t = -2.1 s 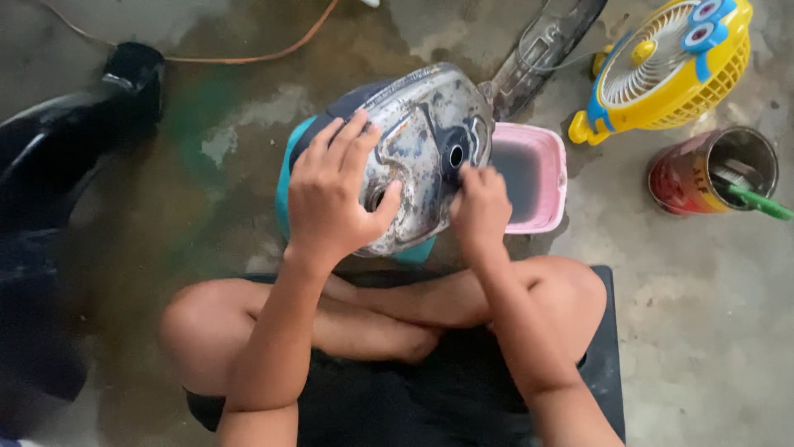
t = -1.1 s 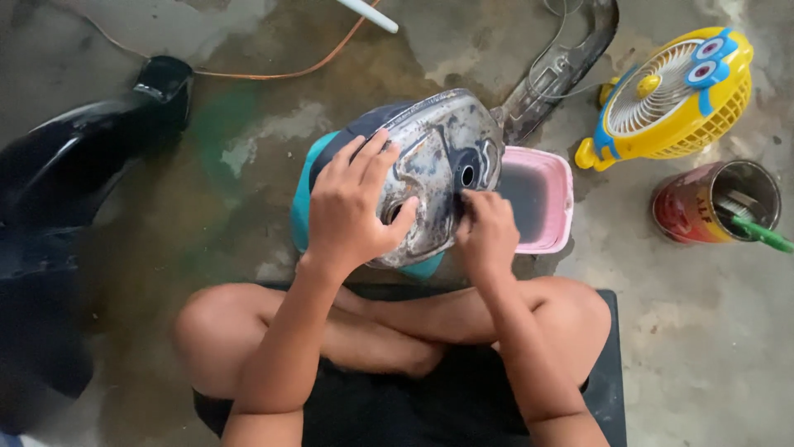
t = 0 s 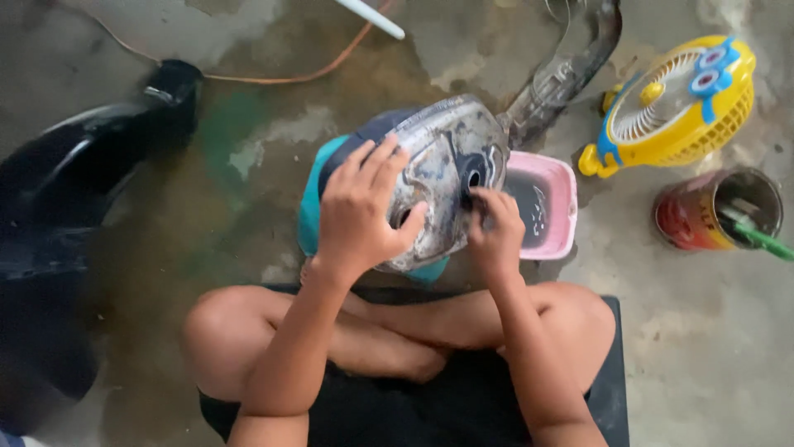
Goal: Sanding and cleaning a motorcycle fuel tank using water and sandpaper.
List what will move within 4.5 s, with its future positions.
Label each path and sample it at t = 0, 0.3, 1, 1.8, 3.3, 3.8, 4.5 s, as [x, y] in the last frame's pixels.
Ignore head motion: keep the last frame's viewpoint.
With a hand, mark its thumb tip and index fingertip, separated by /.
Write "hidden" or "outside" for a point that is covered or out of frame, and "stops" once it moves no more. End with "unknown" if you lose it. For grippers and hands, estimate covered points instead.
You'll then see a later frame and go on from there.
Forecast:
worn metal motorcycle fuel tank: [423, 183] [422, 183] [415, 188] [439, 185] [457, 180] [445, 178] [445, 177]
small piece of sandpaper: [471, 202] [469, 201] [466, 209] [466, 209] [493, 191] [484, 178] [485, 181]
left hand: [419, 204]/[404, 151] [421, 205]/[404, 151] [417, 208]/[402, 156] [423, 210]/[407, 161] [431, 204]/[415, 162] [430, 207]/[419, 160] [435, 206]/[423, 158]
right hand: [479, 207]/[475, 190] [474, 210]/[469, 187] [473, 217]/[470, 198] [469, 211]/[469, 196] [491, 190]/[488, 188] [480, 173]/[479, 174] [485, 179]/[488, 183]

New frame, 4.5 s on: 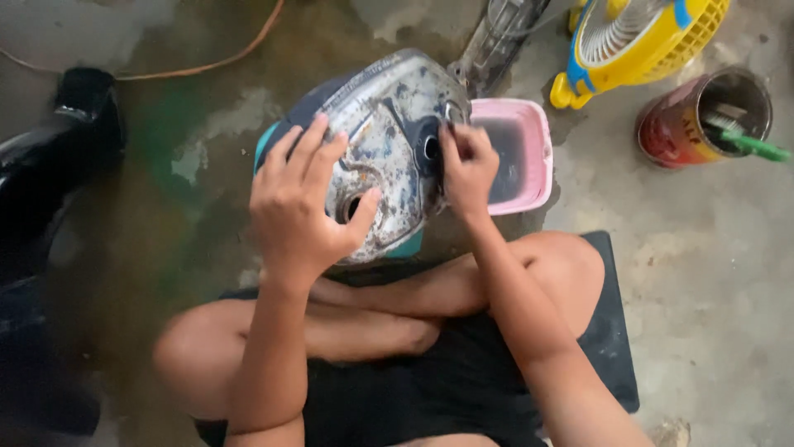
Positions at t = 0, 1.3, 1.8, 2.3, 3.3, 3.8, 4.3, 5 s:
small piece of sandpaper: [444, 139] [433, 176] [435, 176] [434, 173] [446, 154] [425, 136] [443, 113] [450, 111]
right hand: [444, 137]/[448, 141] [449, 142]/[450, 160] [447, 148]/[448, 163] [442, 153]/[445, 167] [448, 147]/[449, 135] [440, 147]/[427, 123] [450, 136]/[433, 115] [446, 146]/[432, 120]

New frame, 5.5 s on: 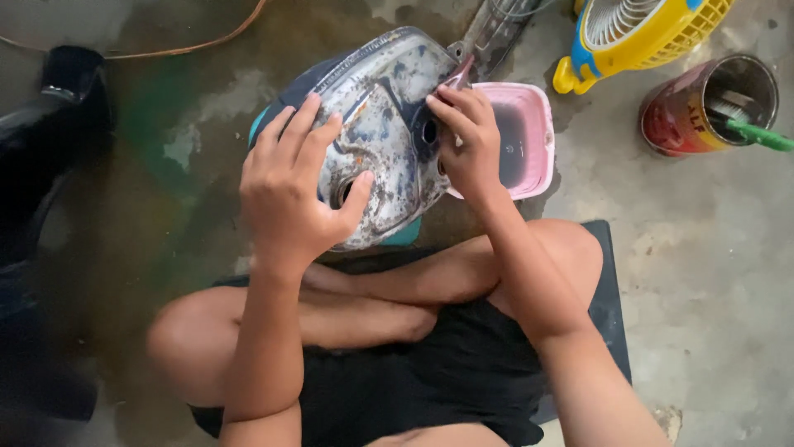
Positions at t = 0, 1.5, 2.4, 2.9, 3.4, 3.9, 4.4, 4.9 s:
small piece of sandpaper: [454, 82] [448, 86] [457, 82] [459, 79] [459, 83] [461, 86] [447, 96] [440, 104]
right hand: [448, 134]/[429, 105] [444, 122]/[423, 114] [447, 122]/[431, 115] [448, 124]/[431, 112] [448, 128]/[430, 111] [447, 128]/[428, 114] [445, 124]/[424, 116] [442, 128]/[424, 120]

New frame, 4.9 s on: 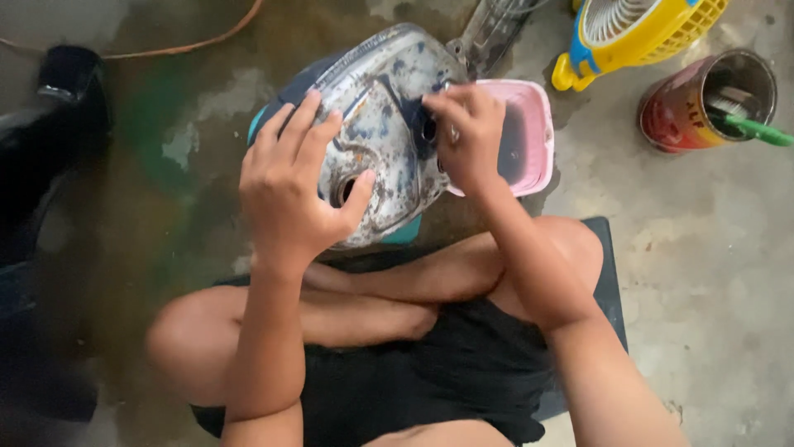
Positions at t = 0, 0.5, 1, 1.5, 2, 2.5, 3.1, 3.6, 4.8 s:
small piece of sandpaper: [439, 97] [432, 108] [428, 108] [429, 111] [425, 114] [422, 120] [435, 108] [443, 101] [416, 133]
right hand: [441, 122]/[423, 114] [444, 130]/[423, 114] [435, 134]/[419, 118] [435, 134]/[415, 119] [436, 126]/[412, 117] [429, 130]/[412, 119] [439, 116]/[427, 107] [449, 125]/[431, 106] [428, 132]/[411, 119]

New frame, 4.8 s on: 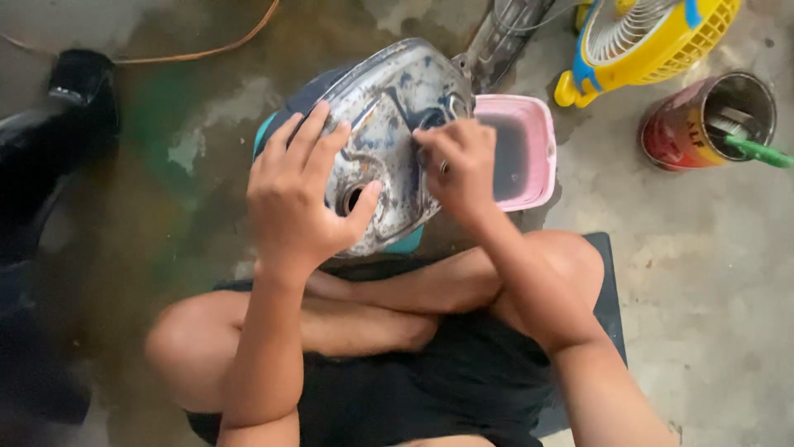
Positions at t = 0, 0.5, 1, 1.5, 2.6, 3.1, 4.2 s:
small piece of sandpaper: [423, 145] [427, 146] [423, 147] [430, 137] [484, 111] [498, 129] [423, 142]
right hand: [434, 144]/[419, 132] [439, 141]/[424, 133] [442, 145]/[425, 132] [445, 143]/[430, 125] [492, 111]/[486, 97] [494, 130]/[494, 124] [426, 139]/[419, 127]

